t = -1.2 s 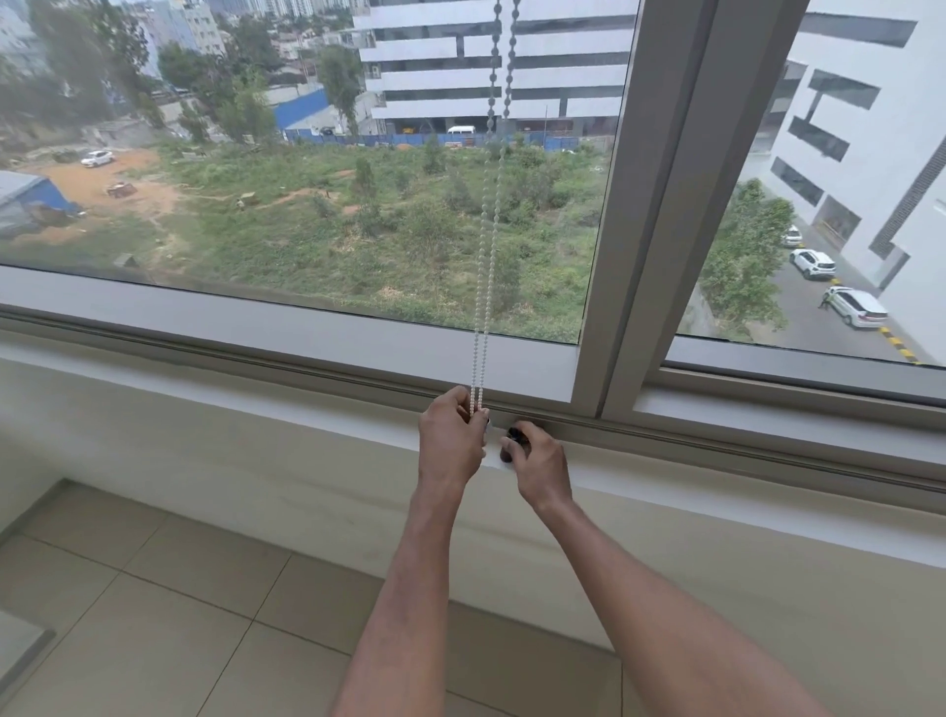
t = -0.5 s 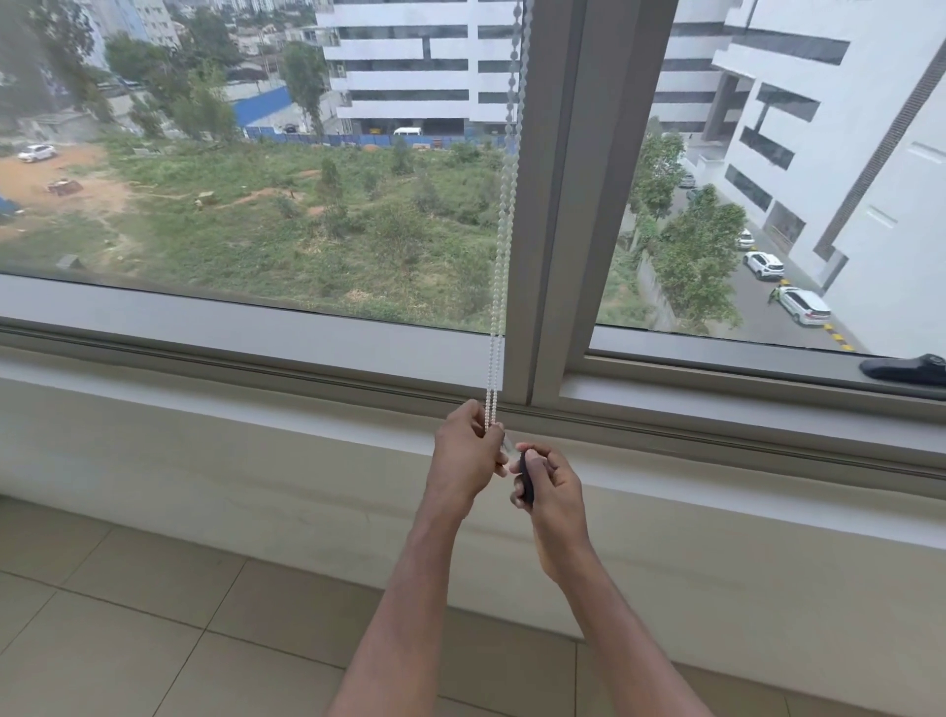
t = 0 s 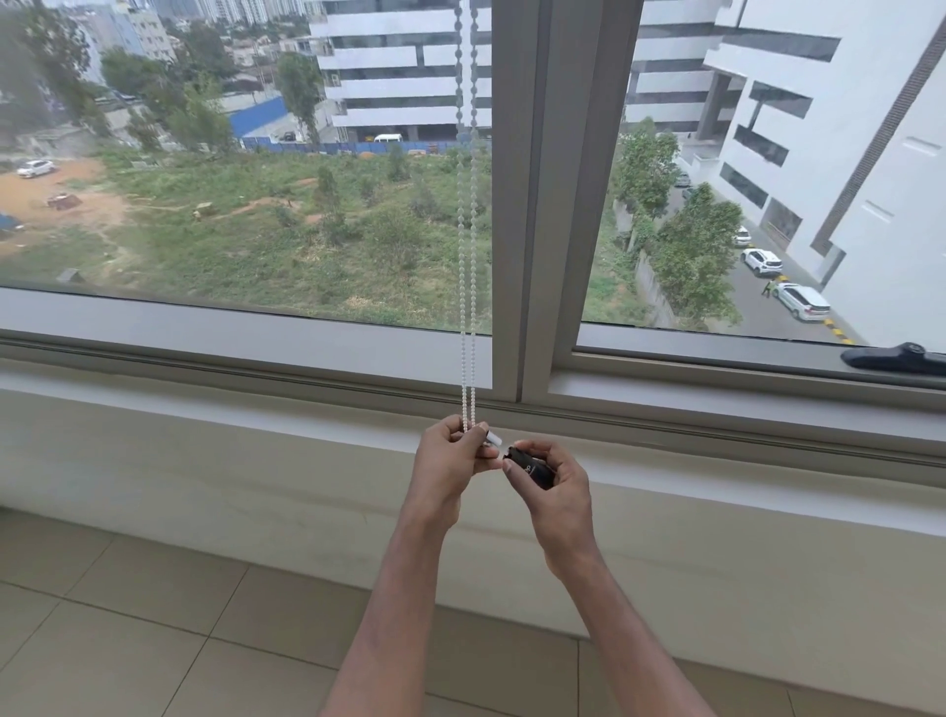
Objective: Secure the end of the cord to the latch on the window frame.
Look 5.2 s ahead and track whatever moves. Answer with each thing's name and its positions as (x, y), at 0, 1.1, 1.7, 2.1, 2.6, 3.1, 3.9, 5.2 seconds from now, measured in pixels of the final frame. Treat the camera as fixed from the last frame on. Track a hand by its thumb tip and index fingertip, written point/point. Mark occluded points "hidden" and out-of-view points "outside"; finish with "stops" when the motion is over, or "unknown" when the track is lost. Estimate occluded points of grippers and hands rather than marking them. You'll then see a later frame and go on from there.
white beaded blind cord: (467, 244) (464, 246) (464, 245) (453, 246) (465, 247) (464, 248) (473, 251) (503, 243)
small black and silver latch: (529, 466) (518, 460) (516, 456) (508, 460) (507, 462) (507, 467) (499, 467) (507, 447)
right hand: (506, 465)/(515, 449) (501, 462)/(504, 442) (499, 461)/(506, 441) (493, 467)/(499, 446) (494, 468)/(498, 447) (490, 471)/(498, 453) (505, 478)/(500, 459) (498, 446)/(493, 432)

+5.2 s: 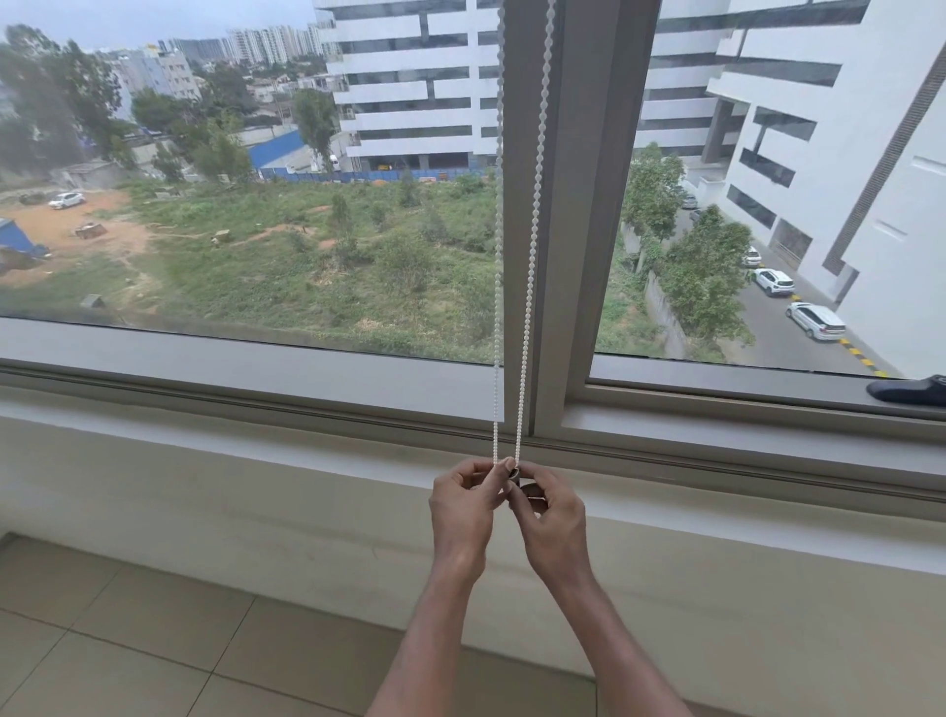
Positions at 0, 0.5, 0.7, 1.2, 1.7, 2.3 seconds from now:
white beaded blind cord: (514, 278) (512, 269) (516, 267) (529, 260) stops
small black and silver latch: (520, 485) (509, 469) (511, 458) (521, 453) stops
left hand: (511, 463)/(511, 474) (508, 447)/(520, 458) (507, 439)/(507, 444) (523, 452)/(517, 431) (518, 466)/(518, 444) (516, 478)/(518, 451)
right hand: (511, 484)/(506, 469) (516, 454)/(506, 450) (514, 449)/(509, 443) (525, 449)/(517, 438) (528, 466)/(518, 449) (531, 473)/(526, 460)

